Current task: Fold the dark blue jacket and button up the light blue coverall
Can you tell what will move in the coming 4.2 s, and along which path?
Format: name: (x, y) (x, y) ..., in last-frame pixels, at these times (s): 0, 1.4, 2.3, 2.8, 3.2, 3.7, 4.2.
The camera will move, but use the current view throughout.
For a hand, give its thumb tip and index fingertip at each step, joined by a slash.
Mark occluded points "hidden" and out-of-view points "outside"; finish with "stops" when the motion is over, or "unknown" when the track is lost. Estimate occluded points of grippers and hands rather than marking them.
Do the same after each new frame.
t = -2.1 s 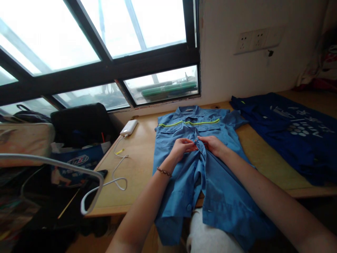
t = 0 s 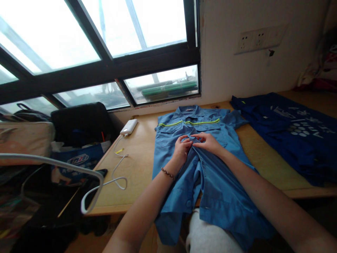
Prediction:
light blue work shirt: (195, 154) (199, 146) (197, 147) (197, 147) (196, 147) stops
left hand: (193, 143)/(187, 136) (190, 154)/(193, 152) (196, 148)/(192, 146) (196, 146)/(194, 145) (196, 145)/(192, 143) (195, 147)/(190, 142) (194, 150)/(189, 141)
right hand: (194, 145)/(191, 137) (209, 145)/(200, 140) (200, 141)/(197, 144) (196, 146)/(197, 146) (195, 147)/(195, 145) (196, 148)/(196, 144) (193, 148)/(191, 142)

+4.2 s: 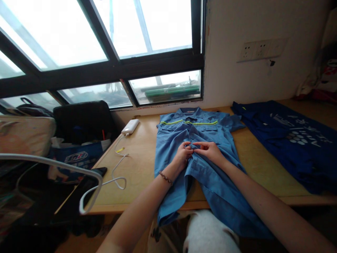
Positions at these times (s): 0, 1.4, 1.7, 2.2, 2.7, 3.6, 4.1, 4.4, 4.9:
light blue work shirt: (195, 150) (196, 150) (197, 150) (196, 148) (194, 142) stops
left hand: (195, 152)/(190, 143) (197, 149)/(191, 143) (198, 149)/(193, 143) (195, 145)/(192, 140) (192, 138)/(190, 134) (197, 146)/(196, 135) (198, 158)/(198, 152) (189, 149)/(189, 149) (196, 156)/(199, 154)
right hand: (195, 150)/(193, 144) (198, 146)/(199, 146) (200, 144)/(202, 148) (192, 170)/(193, 160) (195, 160)/(193, 158) unknown

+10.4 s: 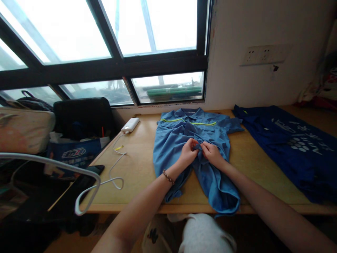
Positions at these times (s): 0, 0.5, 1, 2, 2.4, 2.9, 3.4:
light blue work shirt: (194, 143) (194, 144) (195, 143) (195, 144) (195, 144) (194, 143) (194, 150)
left hand: (197, 151)/(199, 145) (199, 147)/(198, 146) (201, 147)/(198, 145) (201, 146)/(198, 147) (201, 146)/(198, 147) (196, 144)/(194, 144) (197, 169)/(194, 160)
right hand: (201, 145)/(204, 152) (199, 147)/(202, 149) (201, 148)/(202, 147) (200, 146)/(201, 149) (200, 146)/(201, 149) (196, 151)/(199, 146) (225, 186)/(217, 177)

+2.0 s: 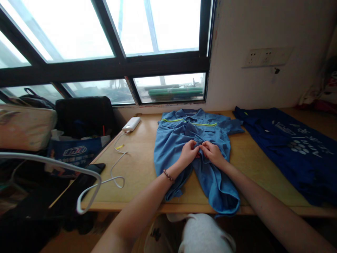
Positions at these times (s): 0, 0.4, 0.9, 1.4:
left hand: (202, 147)/(198, 147) (202, 147)/(199, 147) (196, 144)/(195, 144) (197, 169)/(195, 160)
right hand: (200, 146)/(201, 149) (200, 146)/(202, 149) (197, 151)/(200, 146) (225, 186)/(217, 177)

